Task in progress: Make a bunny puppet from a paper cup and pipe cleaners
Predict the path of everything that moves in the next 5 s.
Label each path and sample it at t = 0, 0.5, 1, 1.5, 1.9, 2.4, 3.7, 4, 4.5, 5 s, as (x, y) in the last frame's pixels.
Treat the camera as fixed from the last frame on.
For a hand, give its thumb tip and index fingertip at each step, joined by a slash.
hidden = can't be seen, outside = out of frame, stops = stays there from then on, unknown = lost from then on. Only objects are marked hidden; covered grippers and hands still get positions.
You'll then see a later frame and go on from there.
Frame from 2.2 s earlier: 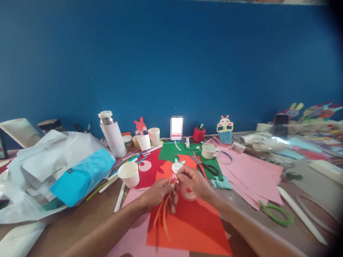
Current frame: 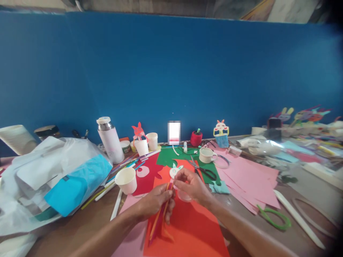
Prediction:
bunch of orange and pink pipe cleaners: (163, 207) (163, 209) (160, 215) (160, 220) (161, 214) (162, 214) (159, 209) stops
small roll of clear tape: (184, 196) (183, 197) (182, 203) (182, 204) (184, 201) (183, 202) (183, 196) (183, 195) stops
left hand: (174, 191)/(173, 198) (175, 192)/(176, 202) (175, 197)/(174, 210) (174, 198)/(174, 211) (172, 193)/(172, 203) (171, 198)/(166, 199) (171, 192)/(168, 201) (170, 188)/(168, 197) (171, 187)/(172, 195) (170, 187)/(172, 196)
right hand: (175, 181)/(176, 180) (174, 184)/(175, 185) (172, 189)/(175, 189) (172, 191)/(174, 190) (173, 188)/(176, 188) (173, 188)/(176, 188) (178, 178)/(174, 183) (176, 182)/(172, 183) stops

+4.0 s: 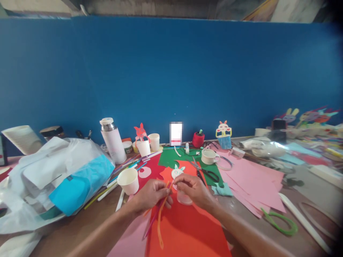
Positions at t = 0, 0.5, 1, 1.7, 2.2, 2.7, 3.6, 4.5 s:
bunch of orange and pink pipe cleaners: (160, 208) (161, 208) (161, 208) (161, 213) (160, 215) (162, 215) (158, 209) (156, 208)
small roll of clear tape: (185, 196) (182, 197) (182, 197) (182, 198) (181, 198) (183, 201) (178, 194) (179, 198)
left hand: (172, 189)/(170, 198) (173, 188)/(174, 197) (172, 189)/(174, 197) (176, 193)/(176, 202) (175, 194)/(175, 204) (178, 196)/(176, 204) (173, 184)/(172, 197) (171, 187)/(171, 199)

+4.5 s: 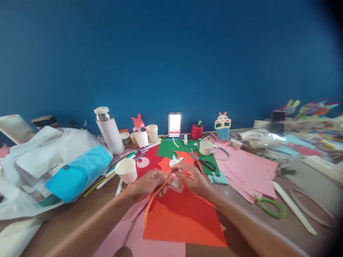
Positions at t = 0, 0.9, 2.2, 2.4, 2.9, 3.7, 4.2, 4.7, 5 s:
bunch of orange and pink pipe cleaners: (153, 195) (152, 196) (152, 200) (155, 202) (157, 206) (158, 205) (160, 189) stops
small roll of clear tape: (176, 186) (176, 189) (170, 178) (169, 177) (165, 173) (166, 172) (167, 172) (166, 169) (165, 167)
left hand: (169, 175)/(169, 187) (168, 177)/(169, 188) (167, 171)/(165, 183) (167, 173)/(167, 184) (168, 176)/(170, 184) (170, 177)/(171, 187) (166, 170)/(168, 187) (167, 170)/(172, 173) (166, 168)/(171, 169)
right hand: (177, 173)/(171, 169) (174, 181)/(169, 175) (173, 174)/(172, 181) (173, 174)/(171, 177) (172, 173)/(169, 176) (173, 174)/(172, 179) (175, 171)/(174, 176) stops

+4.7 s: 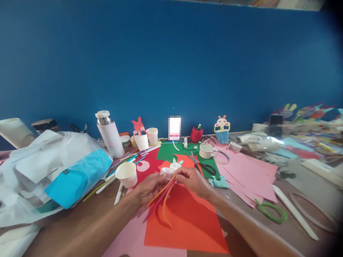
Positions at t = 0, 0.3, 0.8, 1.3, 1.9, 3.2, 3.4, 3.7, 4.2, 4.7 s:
bunch of orange and pink pipe cleaners: (162, 195) (162, 194) (161, 192) (161, 190) (161, 189) (166, 188) (166, 189) (166, 189) (167, 193) (169, 191)
small roll of clear tape: (167, 173) (166, 171) (163, 166) (163, 164) (163, 164) (164, 164) (164, 165) stops
left hand: (168, 175)/(173, 177) (167, 172)/(171, 173) (163, 166)/(165, 167) (162, 165)/(163, 166) (162, 165)/(164, 166) (164, 166)/(168, 165) stops
right hand: (176, 176)/(173, 179) (175, 176)/(173, 179) (176, 176)/(174, 180) (175, 174)/(172, 176) (175, 173)/(173, 175) (176, 172)/(175, 173) (176, 172)/(175, 173) (176, 172)/(175, 173) (176, 172)/(175, 167) (177, 173)/(173, 174)

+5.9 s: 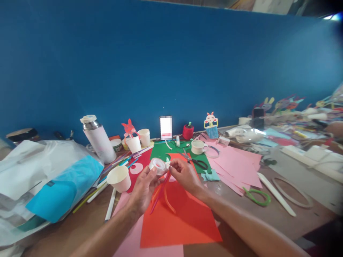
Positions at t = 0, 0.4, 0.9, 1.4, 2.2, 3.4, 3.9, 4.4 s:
bunch of orange and pink pipe cleaners: (163, 188) (165, 189) (164, 189) (164, 189) (175, 193) (160, 170) (160, 170) (162, 168)
small roll of clear tape: (157, 166) (158, 168) (159, 168) (156, 167) (159, 174) (154, 183) (152, 186) (152, 186)
left hand: (157, 168)/(161, 164) (158, 170)/(161, 165) (156, 167)/(164, 164) (152, 166)/(162, 163) (155, 178)/(161, 182) (157, 173)/(160, 176) (156, 172)/(158, 177) (157, 177)/(159, 175)
right hand: (171, 167)/(169, 167) (173, 170)/(170, 172) (173, 168)/(168, 169) (171, 168)/(167, 168) (172, 168)/(168, 164) (160, 170)/(158, 169) (161, 168)/(161, 173) (161, 167)/(161, 170)

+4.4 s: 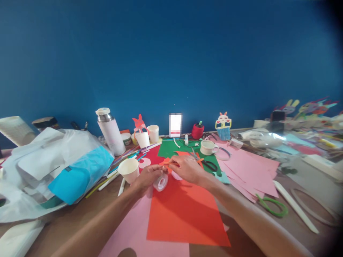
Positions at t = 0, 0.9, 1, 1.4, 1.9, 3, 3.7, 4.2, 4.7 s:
bunch of orange and pink pipe cleaners: (171, 165) (180, 161) (180, 161) (177, 163) (180, 159) (182, 162) stops
left hand: (165, 173)/(167, 172) (164, 171)/(165, 172) (164, 171)/(164, 173) (160, 166)/(161, 168) (161, 164)/(163, 165) (167, 169)/(167, 169) (167, 169)/(168, 171) (165, 165)/(167, 169) (164, 167)/(165, 171)
right hand: (170, 164)/(170, 166) (171, 169)/(168, 171) (171, 171)/(168, 172) (162, 180)/(156, 177) unknown

